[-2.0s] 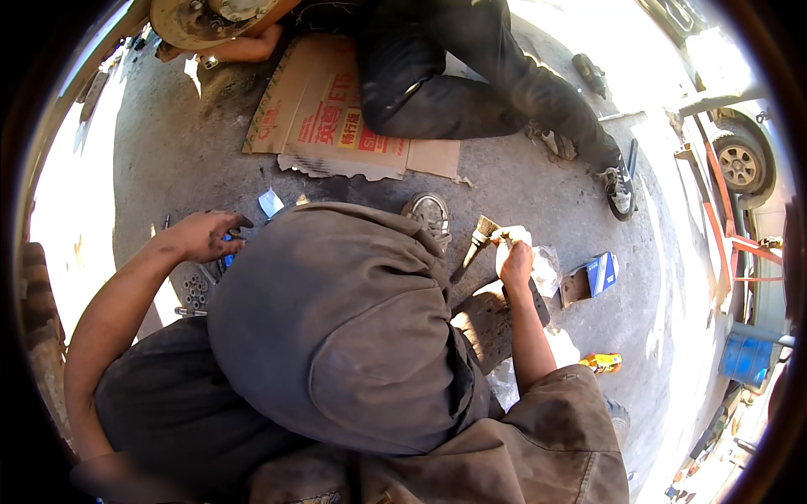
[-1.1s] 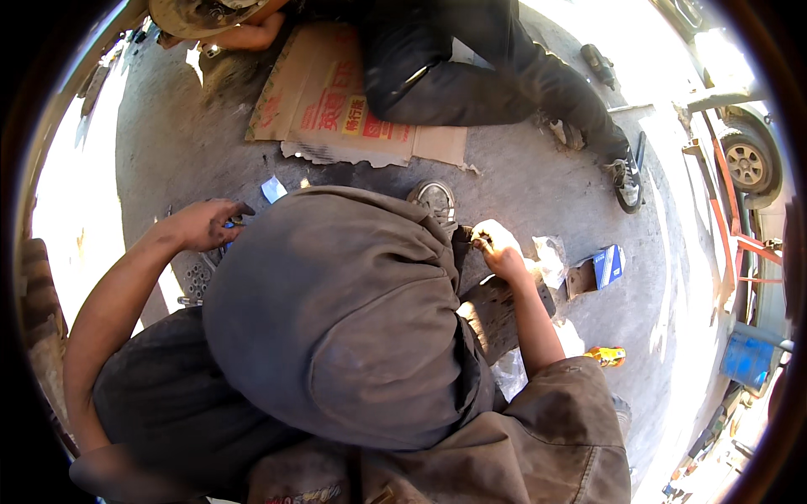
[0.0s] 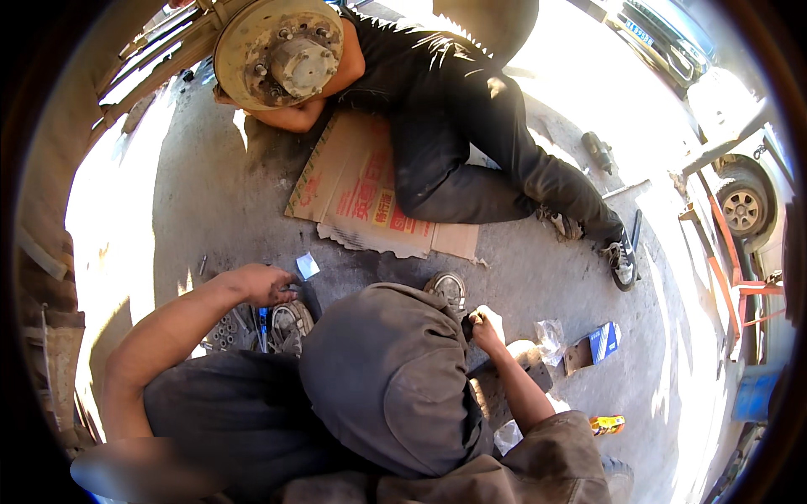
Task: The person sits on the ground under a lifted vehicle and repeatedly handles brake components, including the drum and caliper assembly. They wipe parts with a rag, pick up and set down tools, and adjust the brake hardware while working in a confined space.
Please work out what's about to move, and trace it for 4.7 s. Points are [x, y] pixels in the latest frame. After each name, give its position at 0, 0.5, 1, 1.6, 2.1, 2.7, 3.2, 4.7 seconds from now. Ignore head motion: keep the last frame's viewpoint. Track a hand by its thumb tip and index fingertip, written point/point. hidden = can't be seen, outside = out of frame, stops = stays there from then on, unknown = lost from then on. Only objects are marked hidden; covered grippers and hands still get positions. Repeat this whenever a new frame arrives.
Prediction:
dark tapered tubular part: [468, 328] [470, 331] [471, 344] hidden hidden hidden hidden [531, 287]
right hand: [473, 317]/[474, 318] [465, 333]/[469, 329] [470, 343]/[479, 339] [468, 339]/[475, 333] [482, 336]/[486, 330] [478, 334]/[484, 325] [483, 332]/[489, 320] [547, 280]/[544, 284]

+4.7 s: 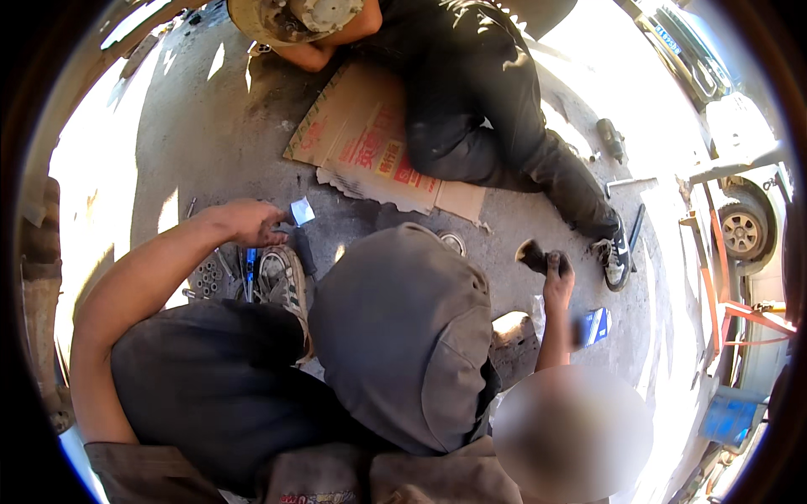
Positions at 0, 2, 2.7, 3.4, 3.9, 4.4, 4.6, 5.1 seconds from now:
dark tapered tubular part: [533, 258] [489, 201] [508, 230] [503, 287] [501, 283] [511, 272] [505, 263] [498, 222]
right hand: [551, 254]/[547, 258] [527, 259]/[524, 259] [515, 232]/[518, 225] [525, 296]/[531, 296] [515, 298]/[527, 294] [522, 293]/[521, 290] [520, 278]/[520, 276] [502, 240]/[507, 239]

